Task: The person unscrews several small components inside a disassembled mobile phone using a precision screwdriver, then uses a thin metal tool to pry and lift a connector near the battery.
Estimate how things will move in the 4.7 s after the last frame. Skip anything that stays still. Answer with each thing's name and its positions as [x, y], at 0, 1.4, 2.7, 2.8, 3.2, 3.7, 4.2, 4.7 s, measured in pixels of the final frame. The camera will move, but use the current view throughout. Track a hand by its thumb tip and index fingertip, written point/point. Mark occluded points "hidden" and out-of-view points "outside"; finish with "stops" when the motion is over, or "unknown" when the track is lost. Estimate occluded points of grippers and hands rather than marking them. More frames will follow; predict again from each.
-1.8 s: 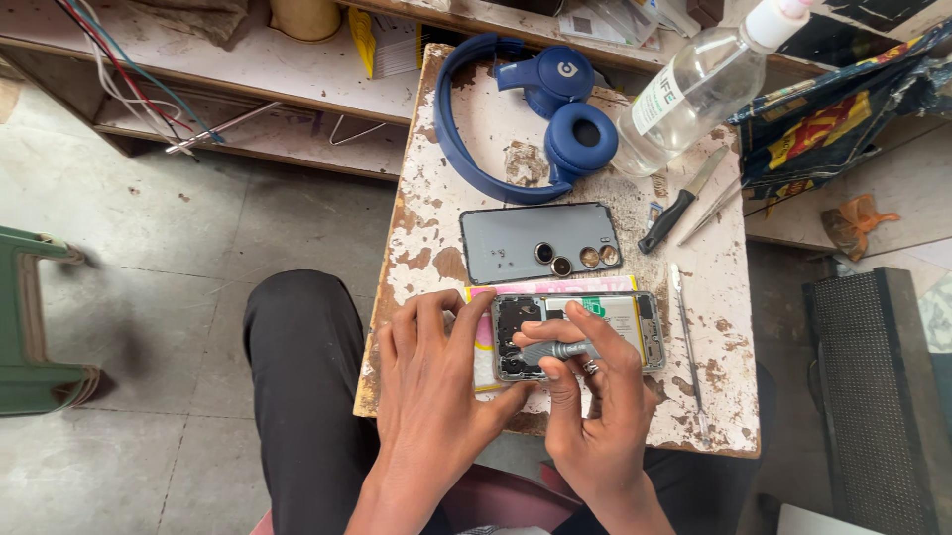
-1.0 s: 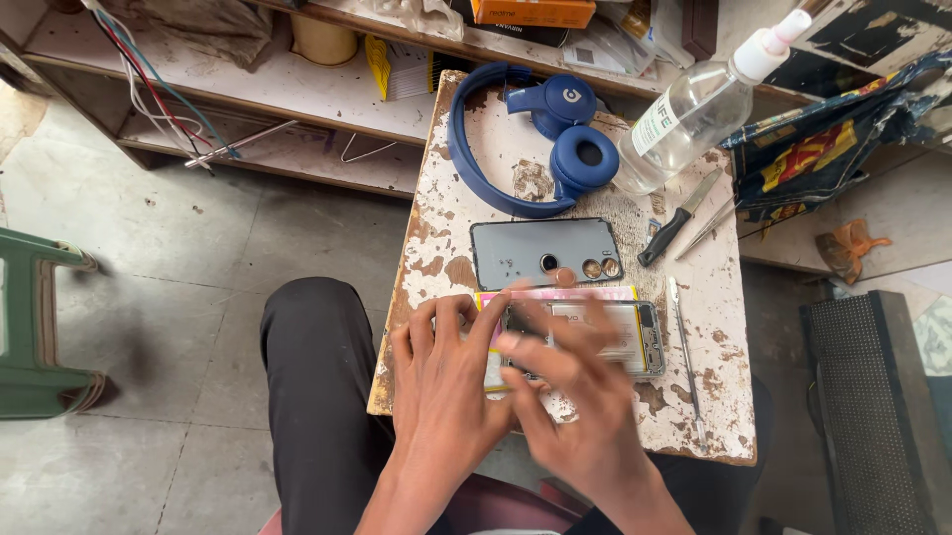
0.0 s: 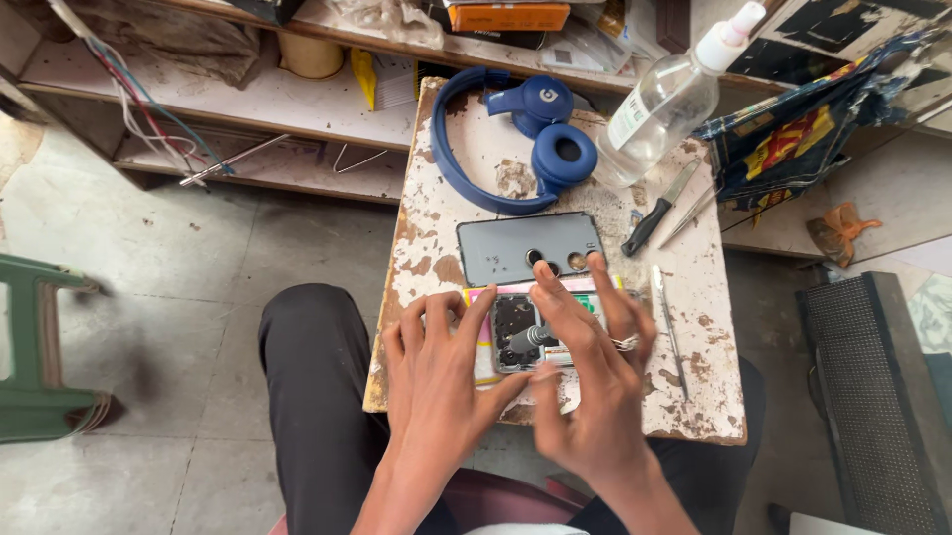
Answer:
grey precision screwdriver: [535, 337] [610, 340] [536, 369] [537, 368] [540, 369] [531, 355] [540, 358] [539, 356]
left hand: [537, 375]/[487, 286] [506, 278]/[507, 271] [514, 389]/[507, 284] [512, 388]/[508, 284] [510, 381]/[507, 284] [512, 391]/[477, 248] [513, 392]/[492, 261] [513, 388]/[495, 265]
right hand: [547, 354]/[542, 302] [611, 351]/[660, 312] [540, 381]/[568, 351] [529, 376]/[560, 352] [512, 367]/[545, 349] [537, 371]/[536, 328] [572, 371]/[557, 325] [537, 369]/[550, 327]

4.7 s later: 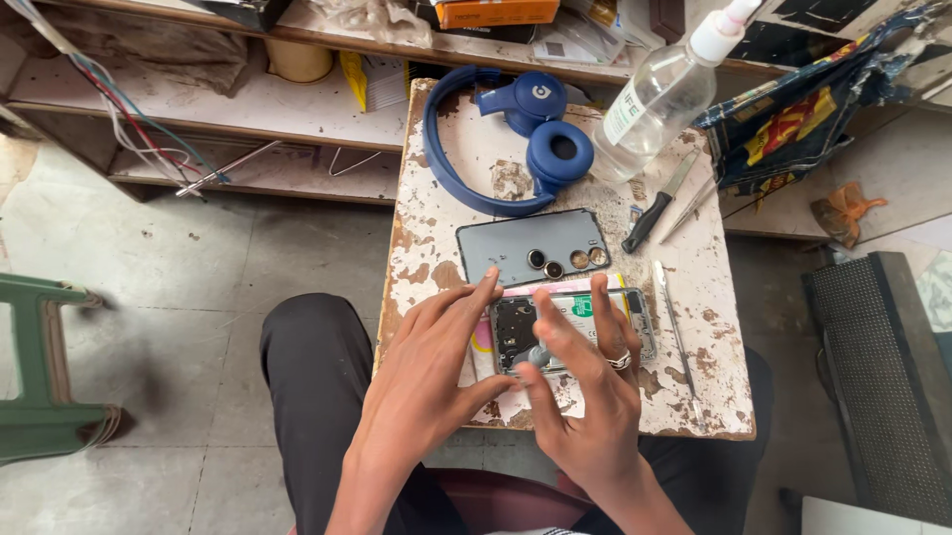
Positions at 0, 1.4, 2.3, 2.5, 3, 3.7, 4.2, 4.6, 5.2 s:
grey precision screwdriver: [537, 357] [569, 358] [582, 364] [570, 365] [535, 372] [547, 361] [547, 364] [552, 364] [562, 359]
left hand: [513, 389]/[489, 265] [510, 378]/[506, 364] [510, 378]/[495, 288] [508, 388]/[494, 291] [506, 385]/[493, 292] [506, 389]/[492, 299] [507, 391]/[494, 299] [508, 391]/[495, 299] [513, 388]/[510, 329]
right hand: [536, 369]/[547, 327] [563, 368]/[617, 324] [574, 371]/[622, 332] [563, 375]/[607, 337] [521, 374]/[536, 358] [539, 370]/[548, 341] [580, 363]/[554, 330] [589, 368]/[566, 334] [560, 369]/[593, 322]

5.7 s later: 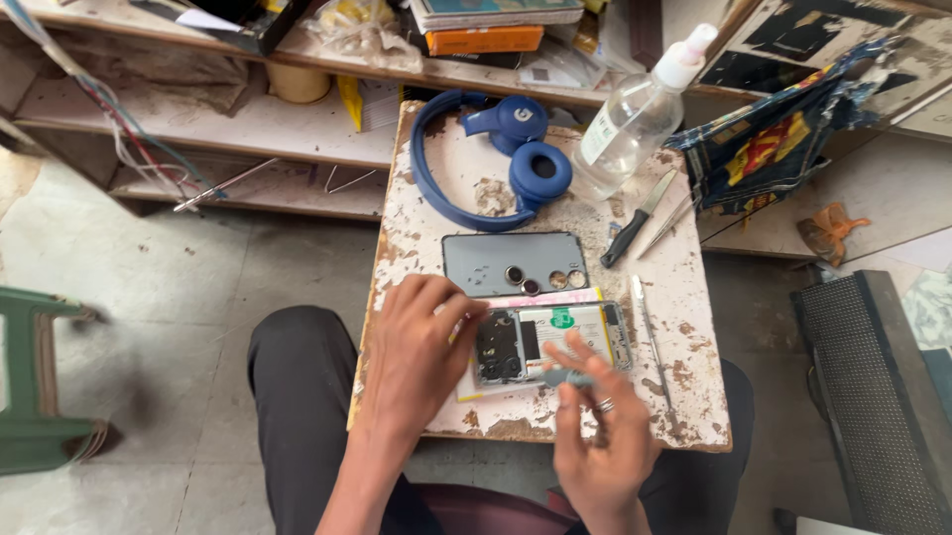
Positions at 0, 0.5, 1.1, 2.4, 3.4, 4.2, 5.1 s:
grey precision screwdriver: [565, 377] [562, 377] [541, 377] [548, 363] [554, 364] [684, 366] [656, 293]
left hand: [477, 323]/[478, 310] [473, 297]/[480, 285] [516, 380]/[496, 292] [504, 389]/[492, 305] [508, 390]/[498, 314] [496, 279]/[515, 262] [557, 373]/[534, 302]
right hand: [568, 387]/[601, 356] [560, 387]/[588, 364] [536, 380]/[562, 371] [551, 378]/[563, 339] [546, 378]/[574, 341] [677, 369]/[743, 350] [648, 300]/[690, 267]

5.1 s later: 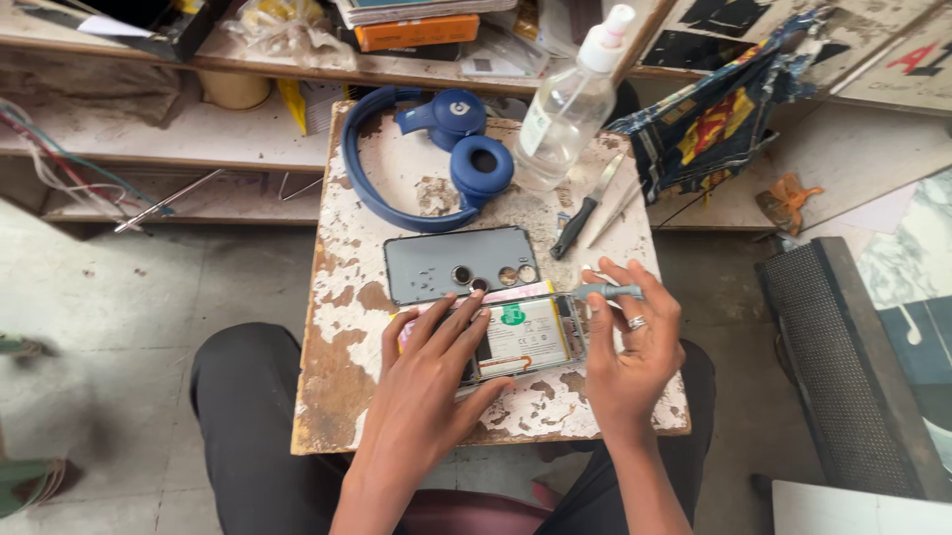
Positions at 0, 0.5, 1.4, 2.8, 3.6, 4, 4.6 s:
grey precision screwdriver: [601, 293] [597, 296] [589, 280] [580, 270] [578, 267] [582, 262] [605, 300]
left hand: [509, 383]/[481, 312] [507, 384]/[483, 313] [506, 386]/[479, 315] [499, 388]/[478, 317] [502, 384]/[479, 313] [504, 386]/[479, 309] [480, 310]/[477, 305]
right hand: [595, 300]/[631, 264] [592, 303]/[627, 272] [576, 280]/[602, 230] [574, 286]/[582, 238] [585, 283]/[588, 234] [590, 273]/[607, 226] [603, 307]/[651, 275]

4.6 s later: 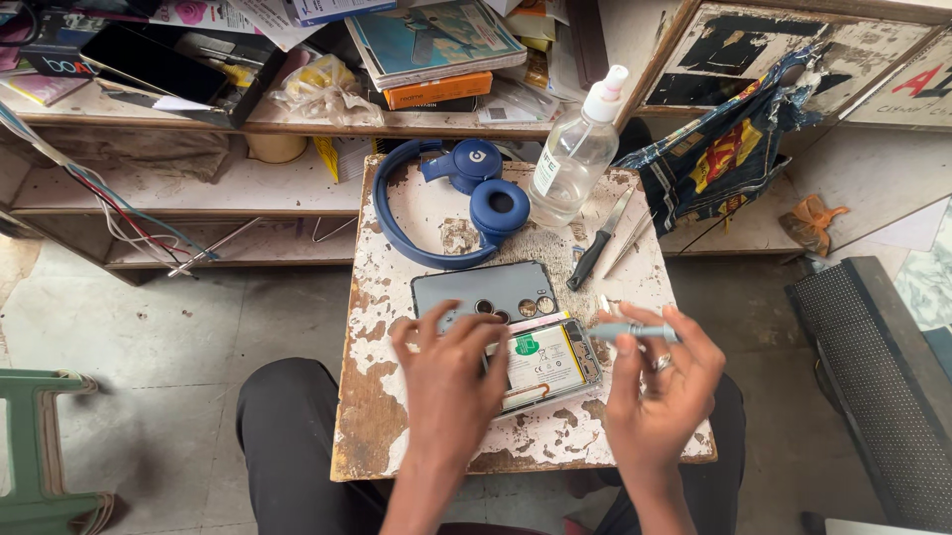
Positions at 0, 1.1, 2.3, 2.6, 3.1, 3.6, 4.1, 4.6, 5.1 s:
grey precision screwdriver: [625, 331] [610, 304] [605, 293] [602, 291] [605, 299] [604, 302] [627, 334] [629, 350] [636, 343]
left hand: [506, 343]/[503, 338] [537, 416]/[502, 357] [533, 413]/[499, 357] [536, 410]/[500, 357] [535, 412]/[500, 357] [536, 416]/[500, 361] [540, 374]/[519, 332] [550, 379]/[554, 367] [465, 328]/[463, 323]
right hand: [622, 337]/[667, 306] [595, 318]/[613, 272] [596, 306]/[596, 258] [589, 305]/[595, 250] [612, 310]/[611, 262] [628, 316]/[616, 258] [623, 337]/[669, 297] [635, 349]/[672, 313] [630, 344]/[662, 316]

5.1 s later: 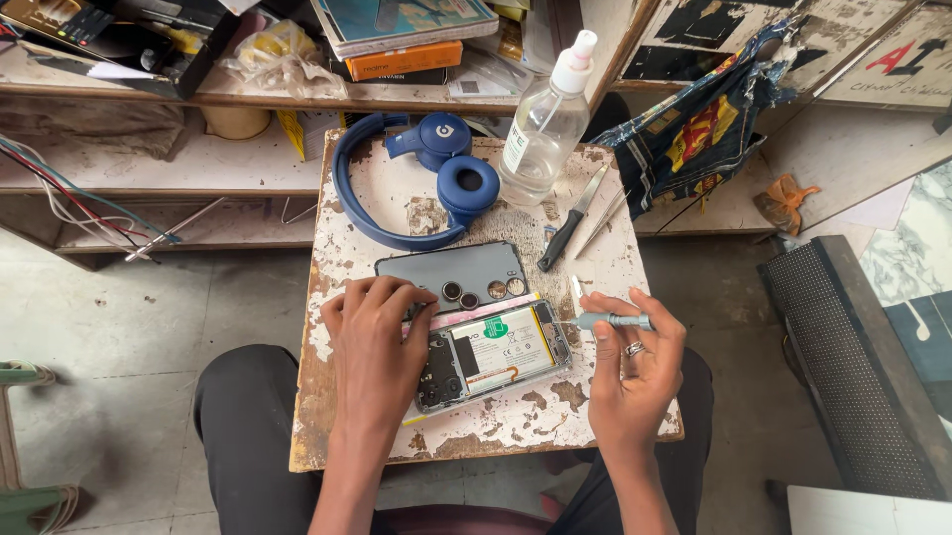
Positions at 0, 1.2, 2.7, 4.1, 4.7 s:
grey precision screwdriver: [604, 321] [583, 308] [597, 300] [596, 331] [589, 315]
left hand: [431, 309]/[429, 303] [507, 400]/[480, 330] [510, 399]/[481, 329] [424, 320]/[416, 281] [445, 325]/[426, 290]
right hand: [598, 323]/[631, 293] [606, 313]/[594, 273] [596, 307]/[618, 258] [581, 333]/[603, 299] [581, 326]/[593, 276]

